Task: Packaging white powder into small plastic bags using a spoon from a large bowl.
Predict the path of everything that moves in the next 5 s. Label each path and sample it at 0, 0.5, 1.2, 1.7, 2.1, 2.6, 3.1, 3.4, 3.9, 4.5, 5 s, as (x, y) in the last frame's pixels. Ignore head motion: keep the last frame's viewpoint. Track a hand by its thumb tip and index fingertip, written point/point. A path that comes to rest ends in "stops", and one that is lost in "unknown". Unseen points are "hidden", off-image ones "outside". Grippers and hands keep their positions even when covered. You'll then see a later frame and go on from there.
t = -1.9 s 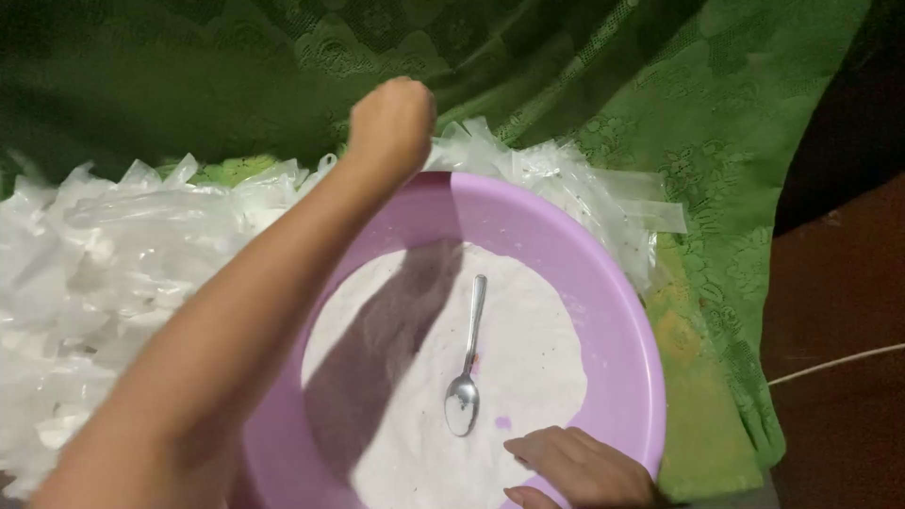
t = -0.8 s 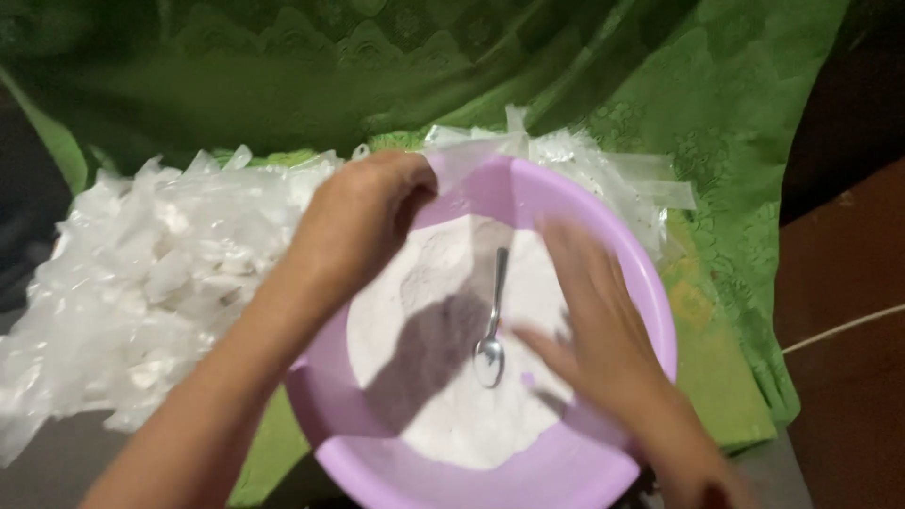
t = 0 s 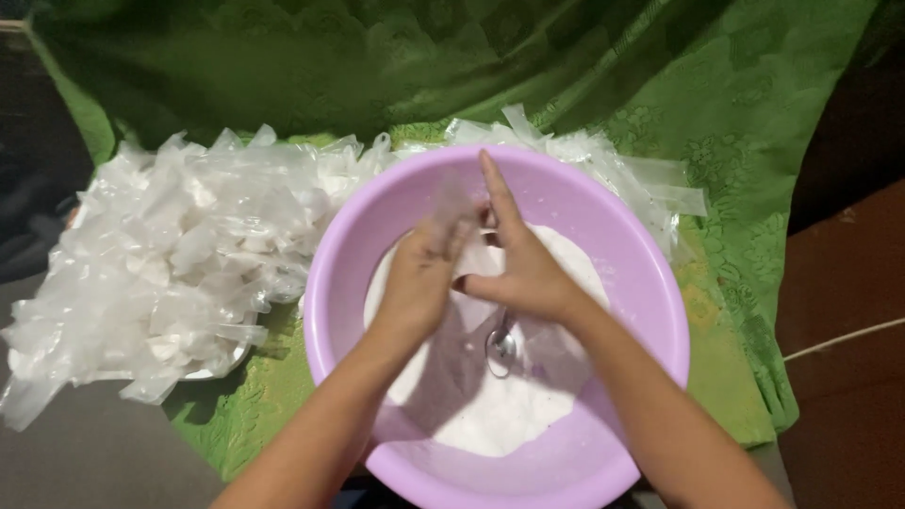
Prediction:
metal spoon: (505, 328) (507, 323) (485, 249) (545, 199) (554, 208) (580, 188) (577, 190) (568, 202) (549, 215) (542, 218) (559, 184)
small clear plastic bag: (460, 226) (449, 314) (448, 320) (456, 316) (464, 322) (458, 314) (458, 320) (460, 322) (468, 330) (463, 322) (452, 313)
left hand: (472, 222)/(480, 208) (447, 321)/(444, 292) (459, 329)/(443, 323) (457, 334)/(447, 313) (468, 350)/(444, 328) (445, 318)/(456, 303) (463, 331)/(444, 316) (468, 337)/(434, 326) (475, 347)/(440, 333) (470, 337)/(441, 323) (466, 314)/(436, 312)
right hand: (457, 289)/(483, 159) (506, 276)/(524, 248) (522, 218)/(513, 223) (616, 163)/(601, 167) (621, 149)/(610, 155) (649, 137)/(639, 148) (643, 141)/(636, 150) (627, 147)/(623, 155) (606, 151)/(597, 157) (600, 153)/(590, 161) (621, 135)/(618, 145)

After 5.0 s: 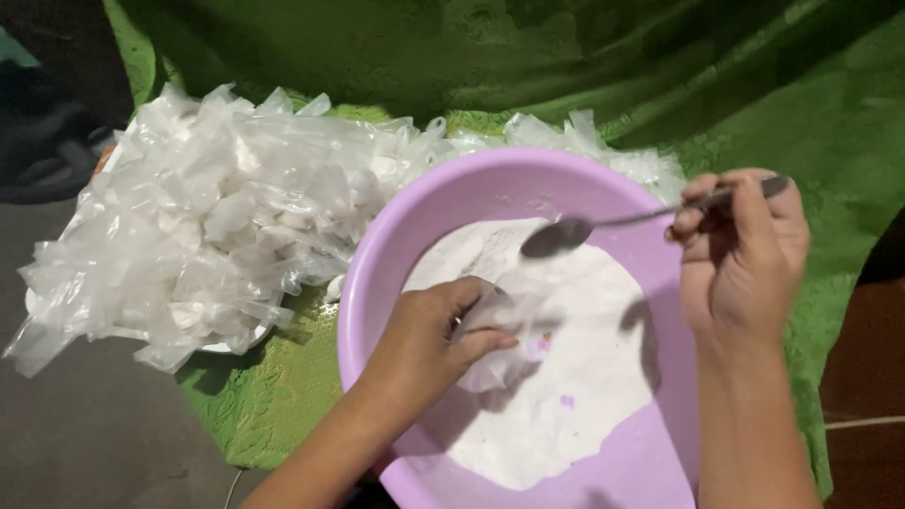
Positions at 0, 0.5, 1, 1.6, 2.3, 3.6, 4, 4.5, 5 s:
metal spoon: (648, 215) (575, 243) (589, 225) (620, 247) (599, 254) (540, 332) stops
small clear plastic bag: (502, 336) (493, 351) (495, 347) (497, 352) (493, 350) (562, 281) (567, 303) (583, 232) (579, 224)
left hand: (517, 340)/(484, 332) (495, 362)/(469, 359) (491, 362)/(486, 348) (497, 368)/(500, 332) (503, 361)/(502, 315) (493, 342)/(477, 284) (510, 273)/(502, 238) (603, 166)/(595, 126) (582, 167)/(590, 132)
right hand: (737, 173)/(731, 184) (625, 218)/(617, 213) (656, 199)/(645, 196) (707, 188)/(697, 192) (677, 203)/(660, 207) (621, 202)/(628, 199) (647, 229)/(654, 240) (681, 192)/(675, 192) (603, 197)/(619, 165)

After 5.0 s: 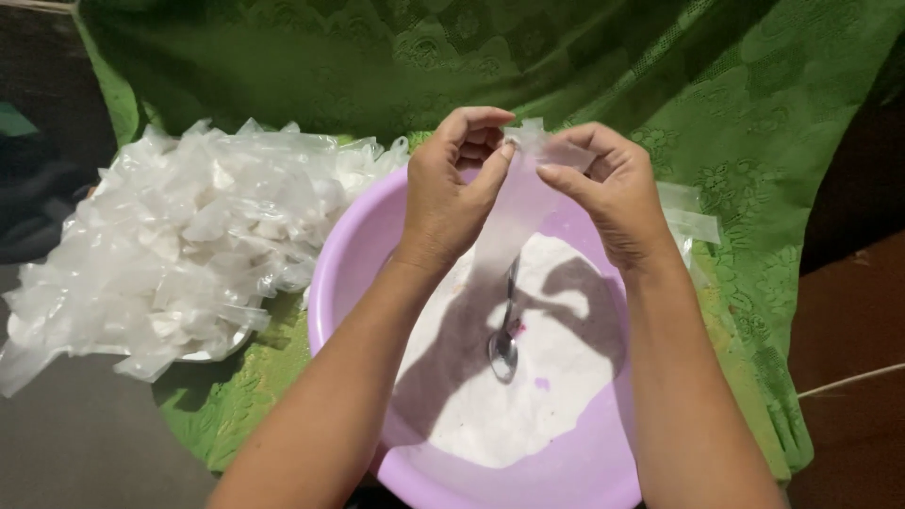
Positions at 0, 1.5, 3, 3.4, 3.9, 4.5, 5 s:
small clear plastic bag: (518, 198) (549, 187) (381, 110) hidden hidden hidden hidden
small clear plastic bag: hidden hidden hidden hidden (678, 254) (662, 231) (535, 221)
left hand: (511, 146)/(511, 114) (504, 206)/(495, 208) (369, 117)/(371, 103) (324, 183)/(321, 181) (430, 195)/(410, 176) (512, 226)/(527, 137) (509, 198)/(513, 195)
right hand: (534, 172)/(545, 144) (616, 141)/(610, 158) (527, 183)/(526, 170) (729, 135)/(741, 123) (682, 262)/(692, 264) (648, 204)/(640, 199) (523, 153)/(526, 152)

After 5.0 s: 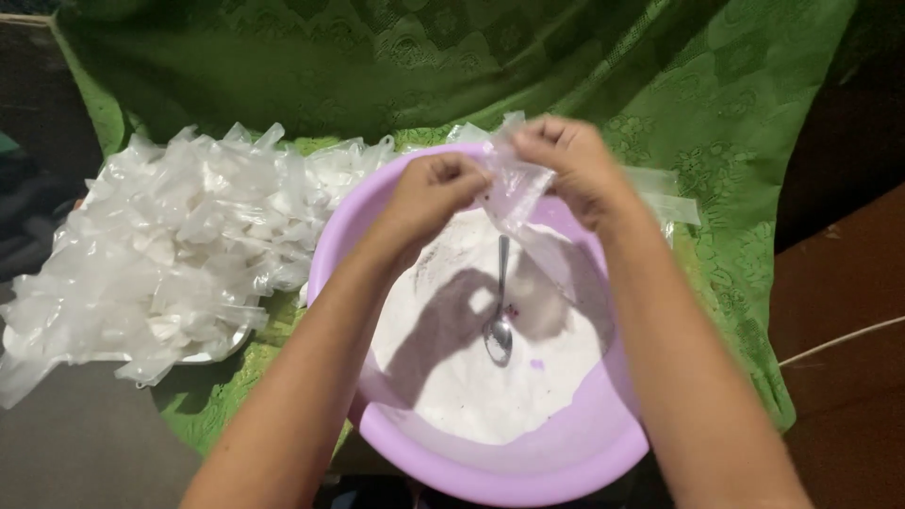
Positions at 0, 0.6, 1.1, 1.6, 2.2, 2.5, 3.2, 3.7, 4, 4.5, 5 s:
metal spoon: (501, 304) (509, 290) (488, 221) (554, 190) (605, 153) (604, 153) (590, 153) (578, 150) (543, 149) (559, 165) (500, 209)
small clear plastic bag: (520, 205) (436, 199) (438, 220) (443, 221) (469, 234) (469, 235) (467, 232) (468, 235) (471, 249) (456, 254) (448, 258)
left hand: (494, 184)/(498, 181) (437, 159)/(430, 153) (442, 173)/(431, 166) (451, 157)/(452, 182) (472, 194)/(484, 214) (475, 196)/(480, 224) (481, 199)/(469, 207) (482, 204)/(471, 210) (483, 216)/(483, 215) (471, 221)/(467, 210) (442, 251)/(443, 217)
right hand: (506, 141)/(509, 141) (502, 235)/(505, 238) (519, 186)/(512, 195) (608, 132)/(591, 135) (665, 119)/(655, 118) (658, 119)/(651, 117) (652, 104)/(640, 110) (641, 100)/(628, 108) (594, 91)/(584, 100) (601, 119)/(597, 119) (544, 176)/(537, 171)

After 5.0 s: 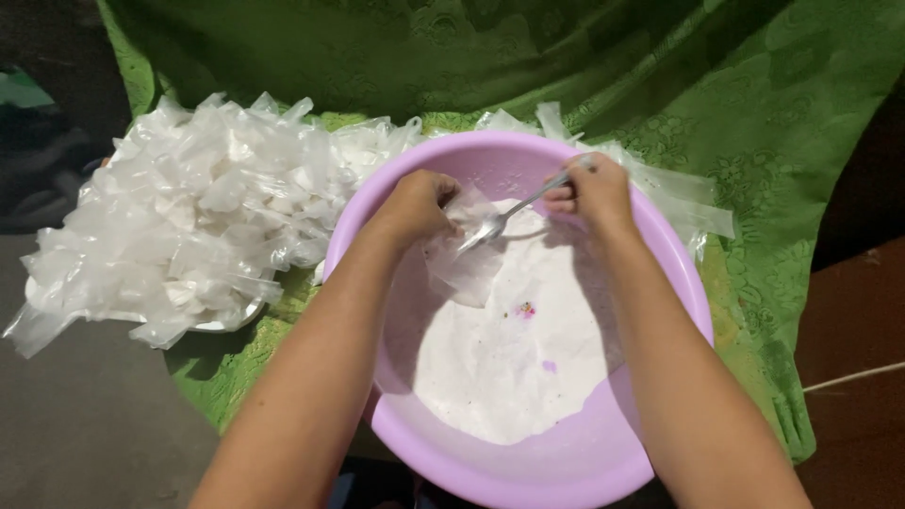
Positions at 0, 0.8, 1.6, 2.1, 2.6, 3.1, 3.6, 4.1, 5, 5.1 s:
metal spoon: (523, 204) (591, 148) (617, 144) (545, 343) stops
small clear plastic bag: (465, 249) (478, 230) (468, 232) (492, 203) (530, 195) (534, 147) (551, 189) (555, 167) (511, 161) (498, 170)
left hand: (459, 242)/(463, 207) (483, 234)/(482, 202) (486, 211)/(491, 179) (508, 207)/(508, 162) (521, 223)/(516, 181) (533, 243)/(548, 237) (519, 187)/(527, 216) (520, 217)/(511, 229) (501, 156)/(502, 147) (497, 133)/(489, 124)
right hand: (573, 173)/(567, 166) (663, 111)/(658, 110) (683, 82)/(670, 98) (522, 181)/(520, 174) (580, 142)/(582, 142) (478, 214)/(484, 170) (484, 229)/(471, 179) (575, 130)/(560, 167) (527, 163)/(540, 165) (509, 188)/(516, 189)

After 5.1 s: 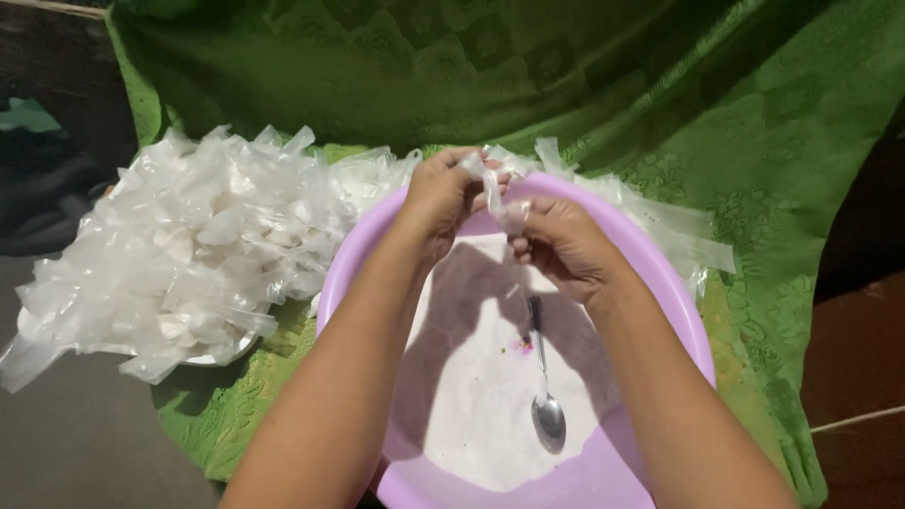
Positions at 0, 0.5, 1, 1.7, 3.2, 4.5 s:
metal spoon: (543, 378) (543, 378) (543, 378) (543, 378) (548, 375) (630, 217)
small clear plastic bag: (496, 201) (474, 187) hidden hidden hidden hidden
small clear plastic bag: (694, 252) (694, 252) (694, 252) (709, 236) (442, 314) (450, 321)
left hand: (495, 164)/(488, 154) (470, 193)/(478, 168) (335, 293)/(344, 293) (459, 264)/(464, 239) (489, 267)/(473, 245) (508, 288)/(518, 261)
right hand: (507, 219)/(514, 220) (523, 198)/(522, 180) (774, 204)/(783, 194) (749, 237)/(762, 231) (542, 335)/(543, 318) (663, 181)/(647, 200)

